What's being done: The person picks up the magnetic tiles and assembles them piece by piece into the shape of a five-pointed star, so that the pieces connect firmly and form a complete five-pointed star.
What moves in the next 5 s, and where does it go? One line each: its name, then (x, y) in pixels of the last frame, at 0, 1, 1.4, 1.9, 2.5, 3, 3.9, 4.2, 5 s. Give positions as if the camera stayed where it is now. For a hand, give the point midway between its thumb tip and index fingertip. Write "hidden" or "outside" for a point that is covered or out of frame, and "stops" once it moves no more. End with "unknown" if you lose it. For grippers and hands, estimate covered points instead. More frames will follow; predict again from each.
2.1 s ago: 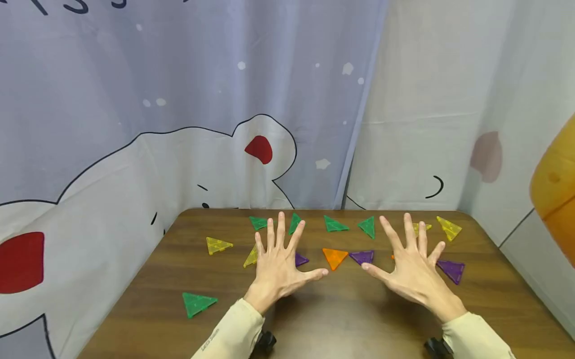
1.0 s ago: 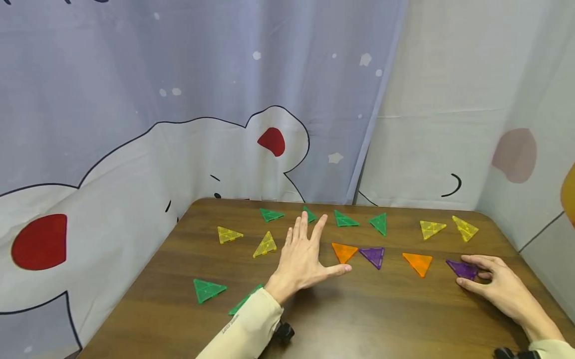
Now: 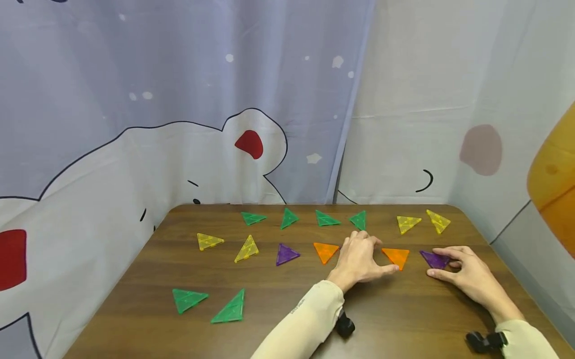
purple triangle tile: (435, 260) (434, 260) (434, 260) (431, 262) (415, 263) (414, 262) stops
purple triangle tile: (350, 251) (350, 251) (350, 251) (350, 251) (350, 251) (350, 251) (356, 254) (358, 255) (367, 264)
left hand: (385, 254) (390, 261) (389, 260) (392, 260) (393, 261) (394, 258) (353, 255) (356, 256) (357, 259)
right hand: (425, 259) (423, 260) (422, 260) (417, 261) (400, 260) (396, 258) (392, 256) stops

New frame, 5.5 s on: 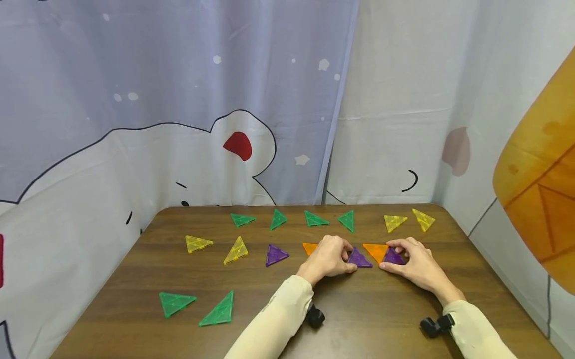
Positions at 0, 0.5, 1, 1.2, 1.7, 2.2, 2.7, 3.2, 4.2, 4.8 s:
orange triangle tile: (309, 248) (309, 248) (314, 251) (316, 252) (315, 254) (318, 267) (334, 279) (359, 287) (394, 285) (398, 279)
left hand: (351, 257) (354, 257) (334, 245) (318, 242) (311, 250) (313, 261) (327, 275) (350, 283) (385, 284) (391, 282)
right hand: (378, 253) (375, 254) (375, 254) (375, 253) (377, 250) (377, 251) (383, 249) (386, 249) stops

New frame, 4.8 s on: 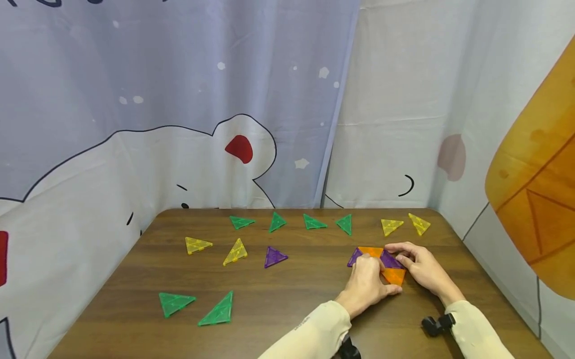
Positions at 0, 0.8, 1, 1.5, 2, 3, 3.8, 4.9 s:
purple triangle tile: (390, 260) (386, 261) (387, 261) (386, 261) (386, 260) (384, 261) (381, 259) (377, 259)
orange triangle tile: (394, 276) (393, 279) (393, 279) (393, 279) (393, 279) (391, 278) (387, 277) (383, 276)
purple triangle tile: (274, 257) (274, 257) (275, 257) (276, 258) (275, 257) (286, 266) (331, 275) (352, 274)
left hand: (388, 283) (336, 252) (304, 243) (267, 249) (265, 249) (280, 261) (323, 271) (341, 271)
right hand: (386, 250) (380, 257) (381, 256) (381, 257) (381, 257) (379, 257) (375, 256) (371, 257)

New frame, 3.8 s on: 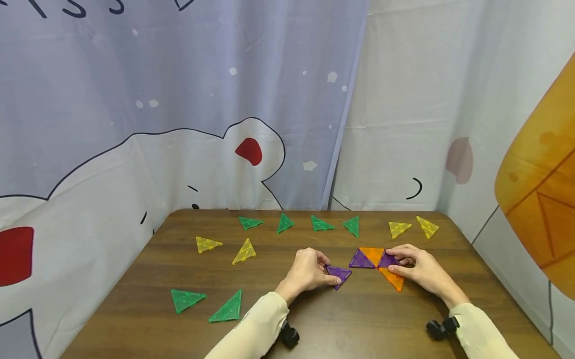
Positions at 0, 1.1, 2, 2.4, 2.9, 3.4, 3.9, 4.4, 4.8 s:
purple triangle tile: (339, 275) (359, 274) (360, 279) (365, 275) stops
left hand: (331, 272) (348, 272) (351, 267) (350, 267) (351, 267) (351, 267) (350, 262) (352, 245) (374, 238)
right hand: (382, 258) (379, 258) (381, 256) (400, 242) (424, 230) (432, 231) (424, 236) (422, 241) (420, 241)

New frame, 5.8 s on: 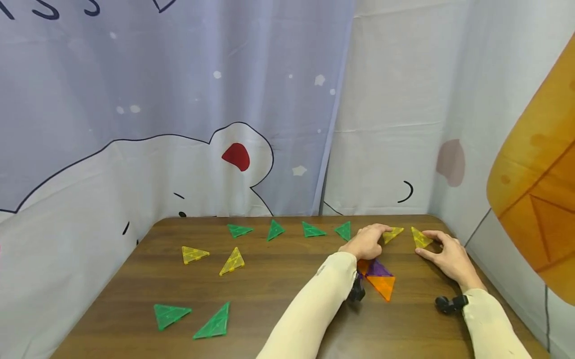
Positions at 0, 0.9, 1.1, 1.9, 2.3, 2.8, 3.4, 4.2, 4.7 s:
yellow triangle tile: (420, 238) (420, 239) (418, 239) (396, 239) stops
left hand: (379, 237) (380, 244) (381, 243) (376, 243) (376, 245) (355, 231) (313, 240) stops
right hand: (414, 240) (412, 240) (411, 240) (390, 241) (392, 242) (391, 242) (391, 242) (352, 223) (343, 234)

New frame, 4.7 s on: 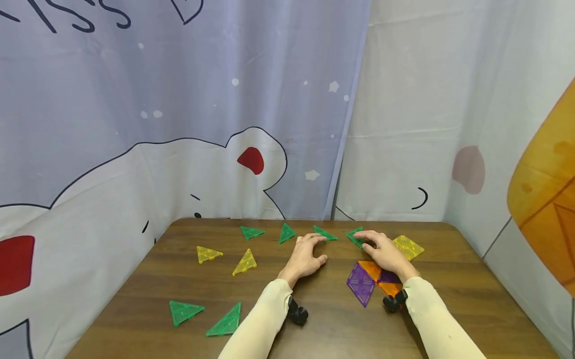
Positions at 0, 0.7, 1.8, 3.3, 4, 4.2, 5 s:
green triangle tile: (324, 234) (327, 239) (334, 243) stops
left hand: (323, 246) (321, 246) (327, 243) (315, 231) (267, 235) (259, 235) (255, 240)
right hand: (354, 239) (358, 239) (348, 243) (339, 228) (301, 235) (292, 239) (283, 247)

